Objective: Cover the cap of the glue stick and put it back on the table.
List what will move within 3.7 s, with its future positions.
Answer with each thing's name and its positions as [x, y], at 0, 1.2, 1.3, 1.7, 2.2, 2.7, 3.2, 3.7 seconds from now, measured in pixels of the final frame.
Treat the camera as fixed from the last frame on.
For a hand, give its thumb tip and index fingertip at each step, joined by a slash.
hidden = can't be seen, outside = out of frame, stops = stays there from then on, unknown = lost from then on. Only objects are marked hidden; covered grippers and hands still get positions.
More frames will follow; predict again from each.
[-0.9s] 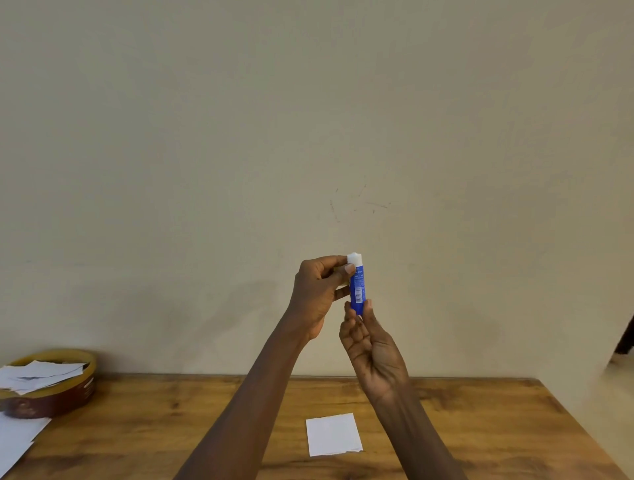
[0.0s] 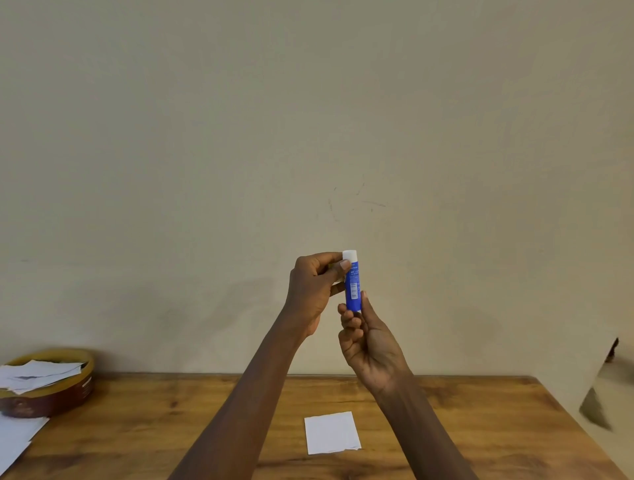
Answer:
blue glue stick: [353, 282] [356, 291] [355, 290] [357, 288] [350, 295] [349, 293] [356, 313] [392, 387]
yellow glue stick cap: hidden hidden hidden hidden [338, 255] [340, 262] [355, 279] [398, 375]
left hand: [345, 262]/[348, 253] [349, 271]/[348, 264] [349, 270]/[348, 265] [350, 268]/[349, 259] [349, 250]/[346, 241] [349, 258]/[354, 248] [365, 281]/[365, 264] [353, 366]/[339, 340]
right hand: [365, 294]/[338, 298] [348, 312]/[358, 304] [362, 297]/[353, 297] [365, 302]/[347, 300] [362, 310]/[345, 311] [359, 307]/[346, 306] [359, 323]/[352, 316] [381, 396]/[387, 389]

